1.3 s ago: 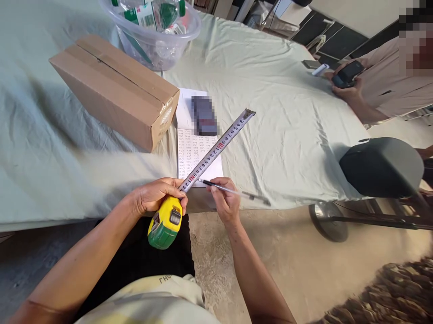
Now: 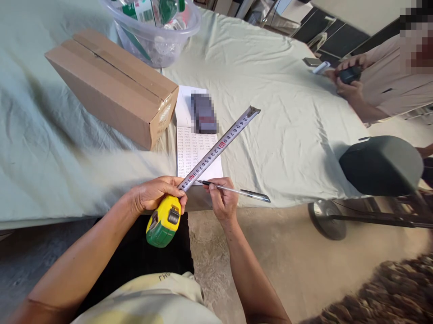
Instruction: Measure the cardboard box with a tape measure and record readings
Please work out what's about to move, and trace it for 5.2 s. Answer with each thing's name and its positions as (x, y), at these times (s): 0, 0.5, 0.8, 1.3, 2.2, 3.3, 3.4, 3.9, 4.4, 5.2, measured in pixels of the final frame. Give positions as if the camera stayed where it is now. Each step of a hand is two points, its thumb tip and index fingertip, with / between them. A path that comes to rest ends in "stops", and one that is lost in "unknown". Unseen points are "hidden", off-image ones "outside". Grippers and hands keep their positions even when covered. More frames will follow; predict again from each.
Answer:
yellow and green tape measure: (163, 221) (163, 222) (164, 222) (164, 222) (164, 222) (161, 225) (161, 225) (144, 231) (87, 240) (81, 260)
black and clear pen: (235, 191) (235, 191) (238, 192) (236, 191) (241, 191) (247, 181) (238, 166) (224, 149) stops
brown cardboard box: (116, 86) (116, 86) (116, 86) (116, 86) (116, 86) (116, 86) (116, 86) (116, 86) (113, 93) (100, 111)
left hand: (185, 196)/(194, 188) (186, 196)/(194, 189) (187, 198)/(195, 190) (188, 197)/(197, 189) (188, 198)/(197, 189) (184, 197)/(193, 187) (182, 198)/(192, 187) (164, 209)/(172, 203) (104, 205)/(115, 198) (98, 211)/(108, 206)
right hand: (211, 185)/(208, 184) (212, 185)/(208, 185) (213, 185)/(210, 185) (213, 185)/(209, 186) (216, 185)/(212, 186) (229, 168)/(225, 162) (234, 157)/(229, 150) (209, 136)/(224, 111) (142, 143)/(180, 94) (146, 154)/(168, 108)

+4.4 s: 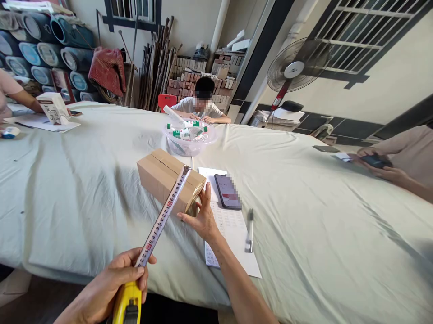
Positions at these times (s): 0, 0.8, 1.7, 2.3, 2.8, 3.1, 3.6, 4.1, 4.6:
yellow and green tape measure: (127, 304) outside (86, 269) (84, 202) (111, 256) (141, 291) (152, 296) (147, 313) (198, 318)
brown cardboard box: (170, 182) (163, 192) (171, 198) (171, 201) (179, 191) (186, 183) (185, 179) (179, 182) (177, 178)
left hand: (148, 267)/(154, 263) (140, 274)/(145, 271) (123, 239)/(130, 241) (112, 197)/(113, 200) (136, 222)/(140, 223) (159, 246)/(163, 247) (167, 249)/(171, 251) (167, 262)/(168, 263) (216, 272)/(217, 264)
right hand: (179, 214)/(210, 184) (181, 224)/(203, 195) (198, 218)/(207, 185) (197, 222)/(204, 188) (205, 208)/(211, 183) (211, 203)/(217, 181) (214, 200)/(216, 182) (193, 208)/(208, 184) (257, 226)/(247, 219)

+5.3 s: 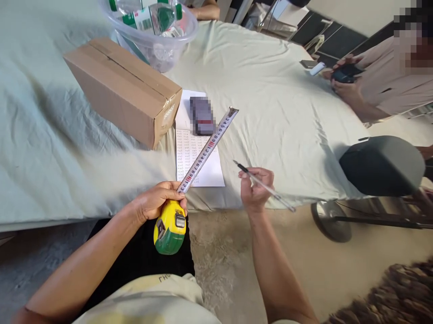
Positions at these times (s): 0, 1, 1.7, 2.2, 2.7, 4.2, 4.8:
black and clear pen: (264, 185) (234, 199) (235, 198) (236, 198) (234, 199) (237, 198) (239, 199)
left hand: (186, 199)/(188, 191) (186, 201)/(195, 192) stops
right hand: (245, 173)/(249, 171) (207, 187)/(205, 189) (206, 187)/(205, 189) (208, 187)/(206, 189) (207, 187)/(205, 190) (210, 186)/(208, 190) (211, 186)/(209, 189)

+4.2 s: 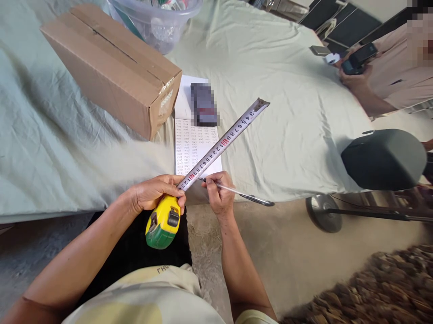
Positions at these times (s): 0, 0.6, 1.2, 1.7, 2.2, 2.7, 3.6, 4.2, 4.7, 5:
yellow and green tape measure: (163, 222) (163, 222) (163, 223) (153, 219) (148, 220) (158, 211) (176, 159) (182, 156) (179, 164) (170, 170)
black and clear pen: (237, 192) (239, 192) (239, 192) (259, 194) (237, 150) (227, 120) stops
left hand: (187, 195)/(196, 186) (187, 195)/(197, 186) (186, 196)/(196, 185) (176, 187)/(182, 184) (174, 186)/(182, 184) (175, 186)/(177, 186) (194, 136)/(195, 136) (194, 140)/(197, 137) (194, 139)/(197, 138) (193, 145)/(196, 144)
right hand: (210, 180)/(207, 184) (211, 179)/(209, 182) (212, 180)/(208, 184) (249, 177)/(245, 175) (233, 144)/(230, 133) (239, 118)/(238, 103) (215, 122)/(222, 102) (211, 118)/(219, 102) (230, 110)/(233, 102) (237, 108)/(240, 102)

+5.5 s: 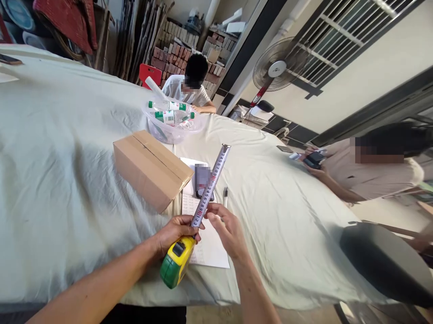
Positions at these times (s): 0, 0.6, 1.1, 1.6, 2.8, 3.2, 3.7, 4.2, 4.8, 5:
yellow and green tape measure: (177, 261) (167, 286) (120, 235) (133, 239) outside outside outside outside outside outside
brown cardboard box: (152, 169) (152, 169) (153, 169) (167, 168) (150, 176) (150, 188) (150, 194) (152, 192) (165, 176) (163, 175)
left hand: (203, 229)/(203, 228) (195, 231)/(196, 246) (133, 190)/(132, 194) (151, 200)/(151, 210) (121, 296)/(119, 310) (100, 279)/(95, 294) (56, 212)/(50, 224) (63, 200)/(60, 211) (132, 267)/(129, 277) (138, 267)/(136, 276)
right hand: (210, 212)/(205, 208) (214, 202)/(205, 198) (160, 206)/(195, 171) (177, 201)/(215, 178) (168, 219)/(204, 189) (183, 222)/(207, 179) (182, 227)/(203, 178) (181, 221)/(203, 177) (203, 196)/(212, 172) (206, 193)/(209, 173)

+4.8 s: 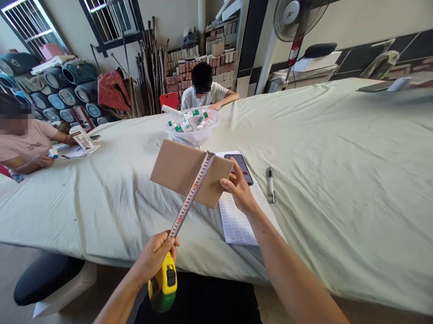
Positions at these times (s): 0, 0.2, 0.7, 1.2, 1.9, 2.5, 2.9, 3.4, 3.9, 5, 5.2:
yellow and green tape measure: (163, 284) (171, 283) (173, 292) (207, 251) (224, 237) (220, 235) (221, 236) stops
black and clear pen: (271, 184) (271, 184) (271, 184) (272, 185) (305, 186) (299, 207) (295, 213) (294, 213) (292, 213) (296, 214) (297, 214)
brown cardboard box: (191, 173) (190, 173) (176, 172) (177, 167) stops
left hand: (177, 236)/(178, 246) (181, 237)/(183, 246) (184, 245)/(186, 256) (222, 214)/(224, 221) (237, 207)/(242, 205) (232, 205)/(240, 201) (232, 206)/(236, 202) stops
right hand: (220, 178)/(231, 158) (223, 174)/(230, 159) (197, 199)/(207, 164) (272, 176)/(272, 169) (278, 190)/(279, 181) (263, 199)/(263, 197) (261, 208)/(261, 209) stops

